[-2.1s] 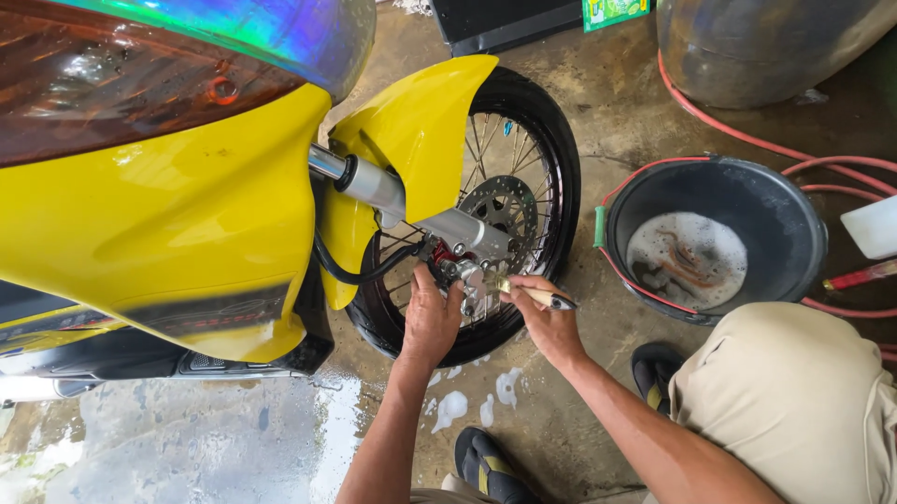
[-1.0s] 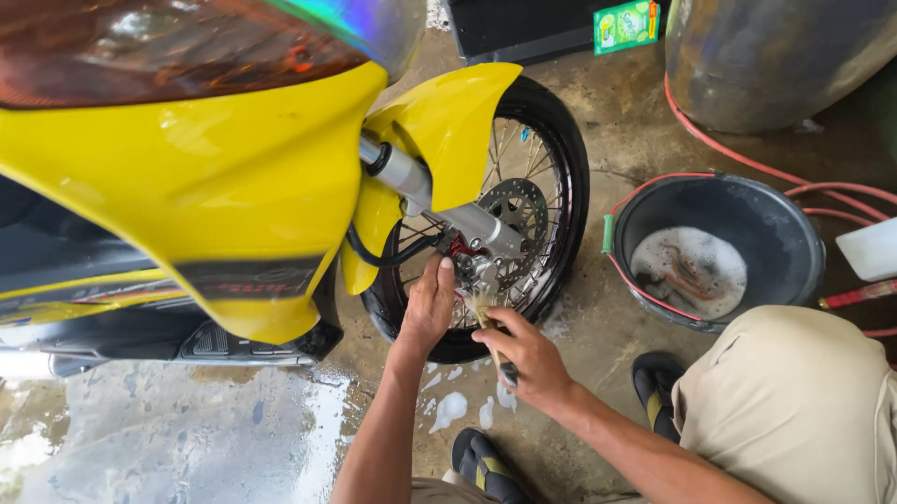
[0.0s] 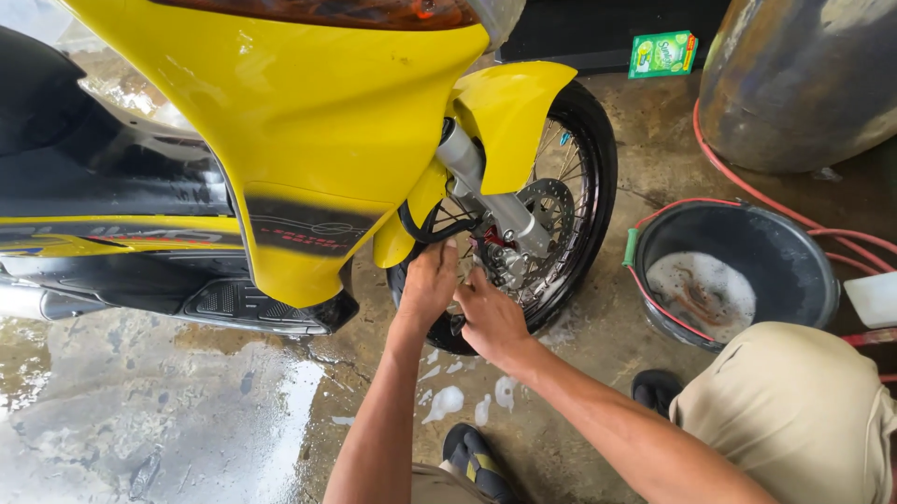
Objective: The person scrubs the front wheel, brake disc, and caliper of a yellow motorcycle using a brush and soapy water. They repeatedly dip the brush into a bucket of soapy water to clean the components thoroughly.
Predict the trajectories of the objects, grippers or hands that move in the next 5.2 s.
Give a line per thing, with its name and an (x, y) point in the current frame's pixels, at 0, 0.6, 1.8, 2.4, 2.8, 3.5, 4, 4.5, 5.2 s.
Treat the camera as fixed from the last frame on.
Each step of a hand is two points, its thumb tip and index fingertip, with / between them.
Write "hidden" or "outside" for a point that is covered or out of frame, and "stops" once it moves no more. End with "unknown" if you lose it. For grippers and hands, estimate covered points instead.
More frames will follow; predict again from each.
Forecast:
wooden paintbrush with black handle tip: (468, 287) (467, 267) (524, 297) (525, 263) (525, 245) (530, 251) (531, 246) (536, 235) (527, 251)
left hand: (452, 241)/(456, 254) (452, 239)/(457, 253) (483, 259)/(478, 241) (478, 257)/(478, 244) (476, 260)/(476, 247) (465, 252)/(468, 235) (472, 256)/(473, 239) (469, 263)/(467, 239) (473, 266)/(465, 240)
right hand: (481, 316)/(462, 306) (461, 295)/(448, 284) (511, 295)/(504, 290) (529, 269)/(515, 275) (514, 265)/(512, 250) (530, 259)/(515, 262) (530, 253)/(522, 253) (537, 238)/(527, 235) (523, 254)/(515, 253)

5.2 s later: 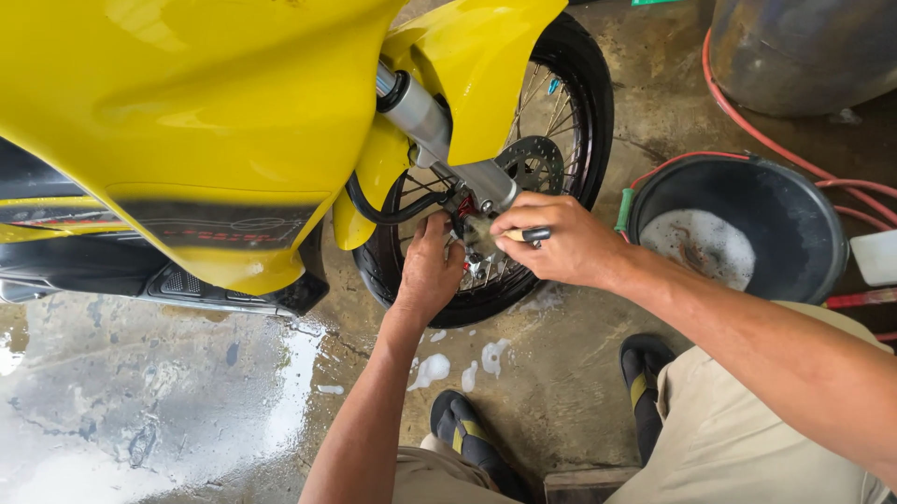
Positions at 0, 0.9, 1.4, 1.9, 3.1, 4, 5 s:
wooden paintbrush with black handle tip: (510, 234) (516, 228) (521, 222) (524, 216) (520, 213) (518, 220) (511, 263)
left hand: (457, 246)/(447, 217) (460, 248)/(449, 219) (460, 251)/(449, 221) (461, 254)/(448, 222) (409, 252)/(365, 205) (439, 250)/(383, 201) (438, 248)/(385, 198)
right hand: (505, 238)/(496, 236) (514, 233)/(505, 232) (517, 225)/(507, 224) (522, 221)/(514, 219) (525, 216)/(520, 215) (516, 226)/(507, 224) (508, 270)/(501, 265)

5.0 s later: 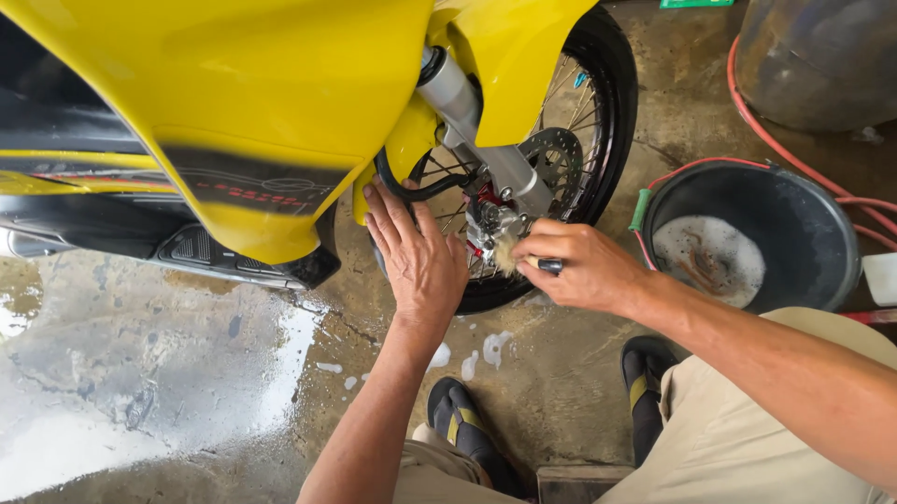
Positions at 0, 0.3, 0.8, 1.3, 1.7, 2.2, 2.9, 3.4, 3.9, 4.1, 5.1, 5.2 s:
wooden paintbrush with black handle tip: (528, 259) (518, 283) (494, 307) (510, 292) (517, 262) (519, 276) (521, 267) (522, 272) (524, 272) (523, 265) (525, 272) (523, 277)
right hand: (525, 265)/(518, 260) (516, 295)/(513, 287) (503, 316)/(487, 300) (514, 296)/(507, 282) (514, 265)/(504, 249) (522, 281)/(511, 275) (519, 270)/(505, 252) (518, 276)/(512, 263) (520, 282)/(516, 268) (517, 272)/(509, 259) (523, 278)/(516, 262) (520, 285)/(514, 270)

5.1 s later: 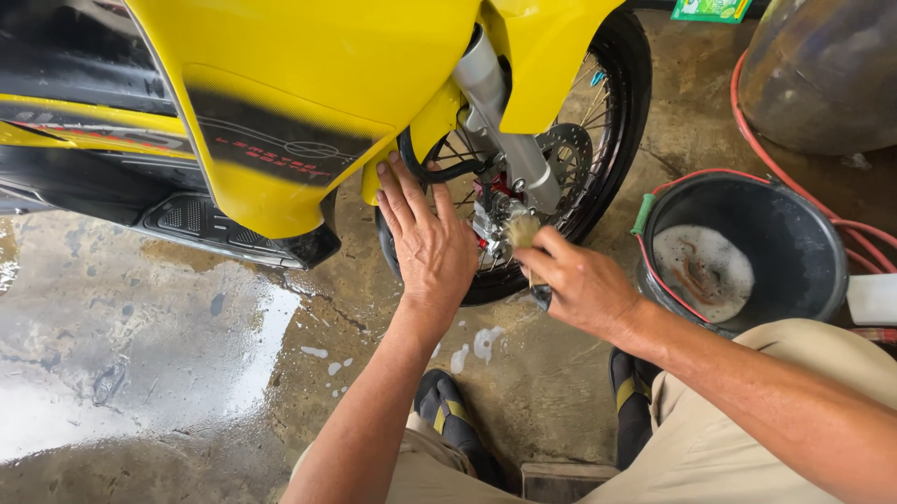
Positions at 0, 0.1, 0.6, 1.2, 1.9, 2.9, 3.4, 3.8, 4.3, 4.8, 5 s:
wooden paintbrush with black handle tip: (531, 266) (529, 271) (517, 275) (499, 288) (481, 319) (469, 277) (466, 290) (469, 289) (475, 296) (483, 301) (493, 294)
left hand: (462, 223)/(428, 165) (463, 225)/(428, 166) (463, 227)/(428, 168) (462, 225)/(430, 169) (462, 230)/(433, 174) (464, 233)/(441, 189) stops
right hand: (529, 272)/(522, 255) (526, 279)/(521, 264) (515, 279)/(511, 266) (506, 294)/(499, 282) (491, 310)/(476, 301) (469, 273)/(466, 277) (479, 298)/(474, 297) (480, 297)/(473, 288) (481, 296)/(473, 291) (484, 306)/(487, 302) (496, 298)/(500, 304)

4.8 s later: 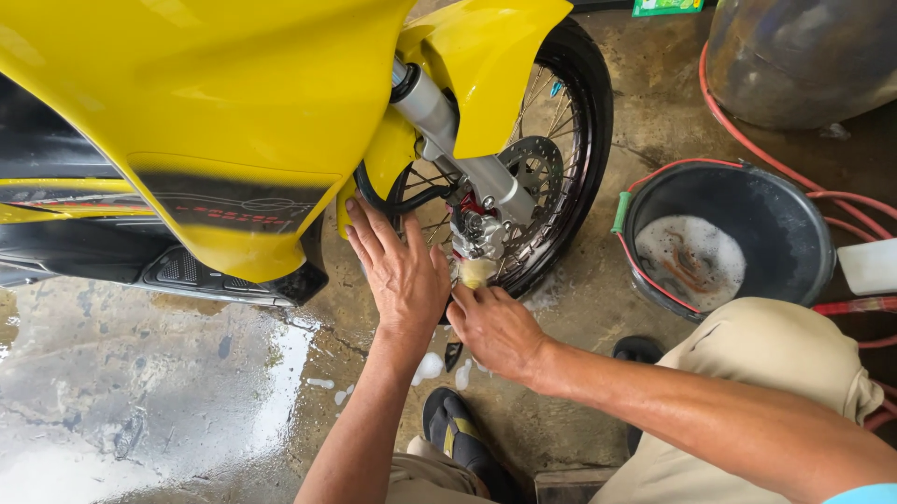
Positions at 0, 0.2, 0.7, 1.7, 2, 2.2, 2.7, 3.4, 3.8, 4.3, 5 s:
wooden paintbrush with black handle tip: (464, 311) (473, 303) (462, 306) (479, 305) (484, 303) (483, 315) (495, 289) (498, 287) (494, 288) (485, 293) (488, 283)
right hand: (465, 316)/(468, 312) (476, 307)/(482, 312) (461, 310)/(462, 302) (485, 299)/(482, 293) (484, 306)/(479, 301) (488, 314)/(484, 312) (501, 294)/(495, 288) (504, 285)/(495, 284) (497, 287)/(494, 286) (489, 291)/(481, 286) (491, 283)/(489, 279)

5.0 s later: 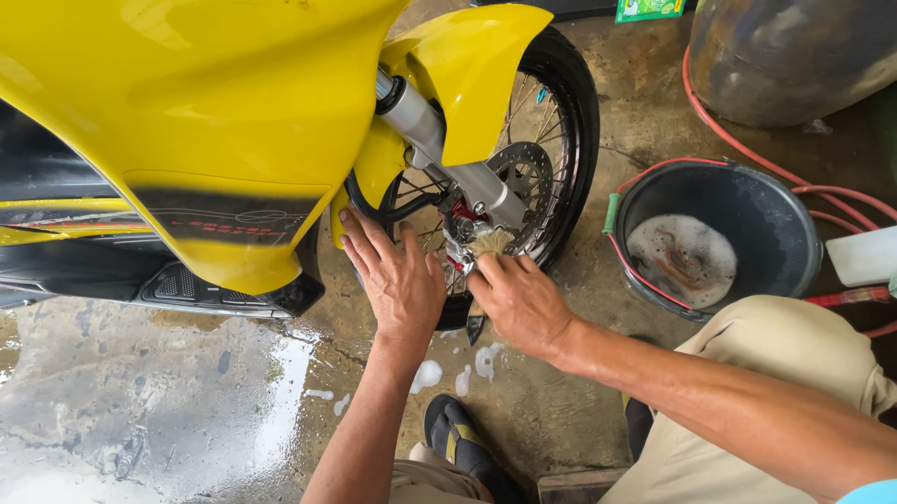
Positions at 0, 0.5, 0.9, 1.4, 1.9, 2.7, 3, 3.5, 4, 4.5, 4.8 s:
wooden paintbrush with black handle tip: (482, 284) (479, 269) (494, 240) (478, 219) (483, 200) (508, 205) (510, 201) (516, 197) (533, 188) (526, 203) (522, 201)
right hand: (485, 284)/(483, 281) (491, 269)/(476, 269) (494, 245)/(487, 244) (481, 225)/(472, 221) (489, 210)/(479, 207) (504, 220)/(496, 212) (504, 217)/(496, 210) (509, 211)/(500, 204) (525, 195)/(521, 192) (514, 201)/(512, 205) (516, 204)/(513, 202)

